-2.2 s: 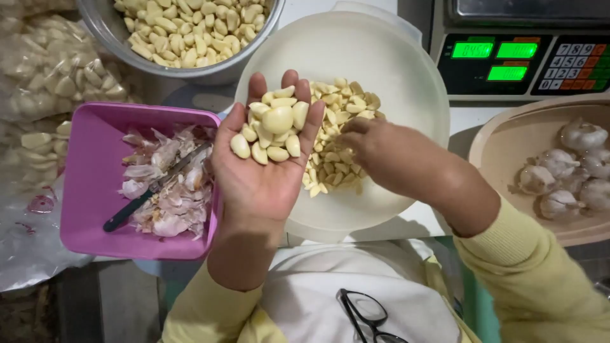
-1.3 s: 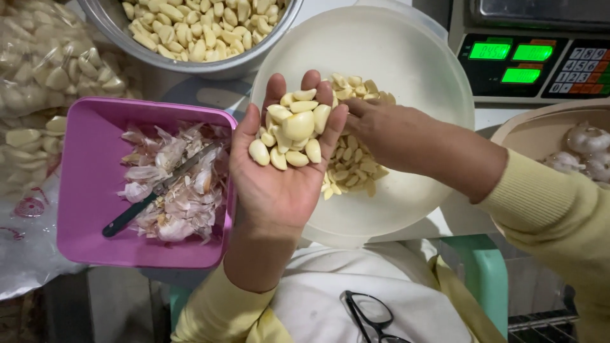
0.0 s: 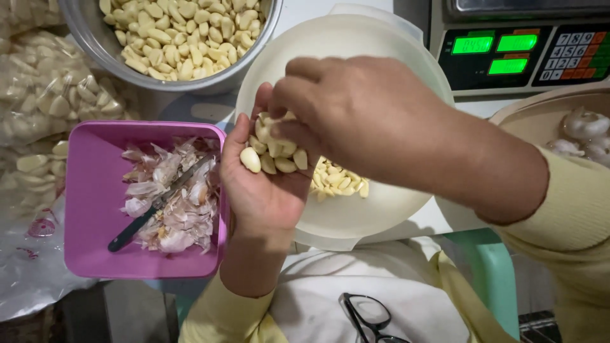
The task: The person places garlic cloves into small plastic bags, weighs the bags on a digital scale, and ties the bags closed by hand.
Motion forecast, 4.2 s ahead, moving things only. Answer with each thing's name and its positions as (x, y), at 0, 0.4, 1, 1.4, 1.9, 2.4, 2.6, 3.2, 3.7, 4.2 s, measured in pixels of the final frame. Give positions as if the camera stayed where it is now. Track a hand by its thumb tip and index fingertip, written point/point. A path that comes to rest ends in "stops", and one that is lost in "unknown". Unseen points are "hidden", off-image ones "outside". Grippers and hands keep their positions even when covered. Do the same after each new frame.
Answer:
handful of peeled garlic cloves: (274, 149) (274, 139) (274, 139) (275, 139) (275, 141) (264, 152) (286, 154) (527, 66) outside outside
left hand: (243, 116)/(265, 92) (243, 120)/(261, 98) (241, 121)/(262, 99) (241, 118)/(261, 98) (240, 118)/(261, 102) (252, 118)/(275, 109) (257, 118)/(265, 106) outside outside outside
right hand: (278, 128)/(289, 107) (344, 134)/(335, 127) (328, 139)/(334, 139) (336, 150)/(331, 149) (353, 143)/(335, 128) (291, 158)/(279, 136) (309, 149)/(296, 112) (545, 22)/outside outside outside

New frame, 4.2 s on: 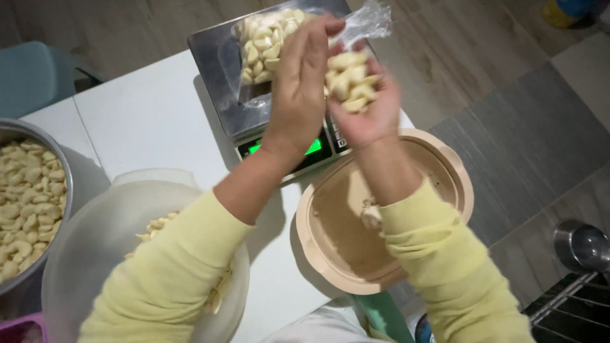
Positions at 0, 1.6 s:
handful of peeled garlic cloves: (351, 81) (487, 129)
left hand: (315, 35)/(345, 25) (379, 12)/(364, 8)
right hand: (365, 55)/(362, 44) (507, 112)/(505, 97)

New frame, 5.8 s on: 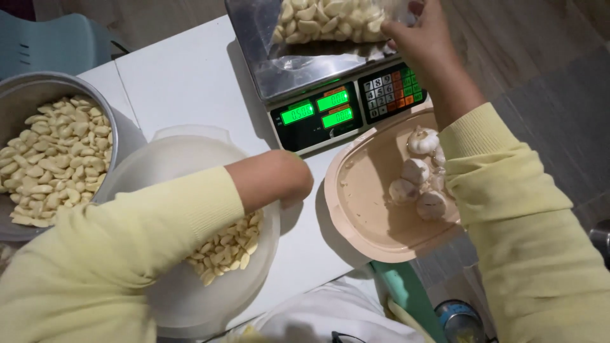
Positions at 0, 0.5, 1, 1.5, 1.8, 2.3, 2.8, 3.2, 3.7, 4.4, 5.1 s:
clear plastic bag of peeled garlic: (332, 19) (333, 21) (333, 21) (336, 10) (340, 9) (341, 10) (343, 18) (343, 18) (343, 18) (344, 9) (338, 6)
single peeled garlic clove: hidden hidden hidden hidden hidden hidden (422, 6) (476, 14) (308, 165) hidden hidden
left hand: (282, 206)/(286, 198) (281, 203)/(285, 199) (283, 204)/(286, 202) (292, 180)/(306, 179) (243, 213)/(270, 189) (191, 236)/(196, 216) (188, 248)/(195, 230) (184, 241)/(189, 222) (186, 246)/(188, 226) (186, 244)/(189, 225) (201, 254)/(201, 231)
right hand: (384, 24)/(408, 2) (409, 20)/outside (430, 13)/(437, 2) (406, 5)/outside (422, 13)/(418, 19) (402, 25)/(400, 6) (423, 15)/(420, 1) (481, 14)/(480, 14) (310, 167)/(309, 159) outside outside

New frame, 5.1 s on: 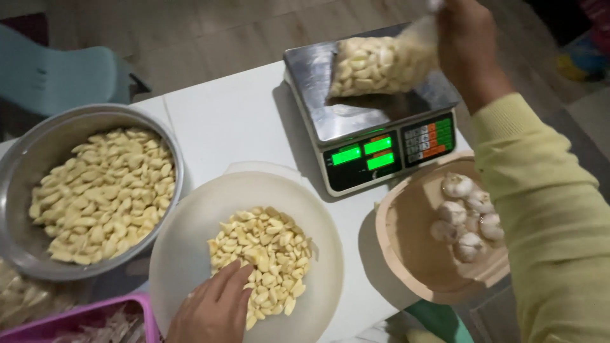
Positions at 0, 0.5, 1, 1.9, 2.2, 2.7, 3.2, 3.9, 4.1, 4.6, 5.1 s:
clear plastic bag of peeled garlic: (379, 65) hidden hidden (232, 282) (249, 283) (242, 280) (251, 294) (243, 227) (272, 279) (238, 304) (240, 300)
left hand: (246, 291)/(248, 267) (246, 292)/(247, 267) (223, 309)/(186, 245) (201, 295)/(198, 298) (195, 335)/(190, 327) (233, 334)/(194, 270) (223, 293)/(213, 298) outside/(278, 325) outside/(248, 268) (190, 335)/outside (179, 319)/(179, 313)

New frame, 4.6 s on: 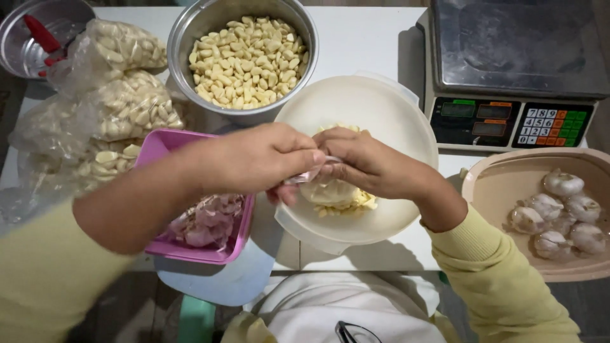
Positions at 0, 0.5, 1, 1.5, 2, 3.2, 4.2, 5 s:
clear plastic bag of peeled garlic: (329, 186) (326, 186) (329, 183) (329, 174) (325, 176) (336, 173) stops
left hand: (323, 160)/(310, 185) (304, 157)/(304, 153) (321, 164)/(359, 142) (313, 142)/(317, 143) (309, 124)/(313, 139) (337, 160)/(323, 158) (334, 159)/(337, 154) (344, 163)/(345, 147)
right hand: (325, 170)/(308, 174) (323, 170)/(325, 178) (336, 158)/(318, 160) (343, 136)/(352, 130) (312, 138)/(313, 135) (340, 155)/(342, 160) (347, 150)/(342, 153) (349, 152)/(340, 157)

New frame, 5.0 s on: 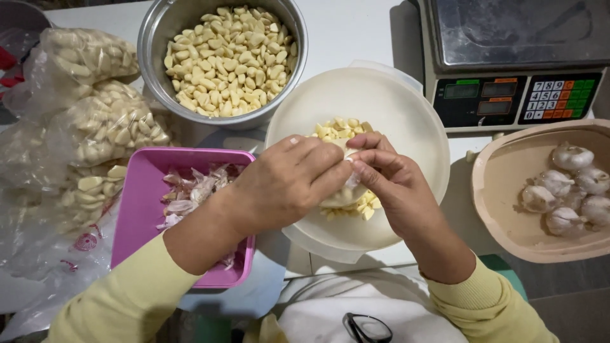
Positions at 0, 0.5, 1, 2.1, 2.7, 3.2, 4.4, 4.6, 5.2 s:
left hand: (351, 183)/(350, 164) (351, 172)/(343, 158) (343, 170)/(336, 164) (341, 165)/(338, 166) (337, 171)/(336, 166) (336, 166)/(334, 170) (325, 172)/(331, 176) (327, 173)/(333, 174) (338, 162)/(343, 159)
right hand: (352, 164)/(343, 169) (350, 171)/(344, 171) (345, 177)/(343, 165) (340, 179)/(350, 169) (342, 170)/(348, 168) (345, 172)/(344, 173) (339, 167)/(336, 155) (338, 164)/(339, 160) (347, 161)/(347, 158)

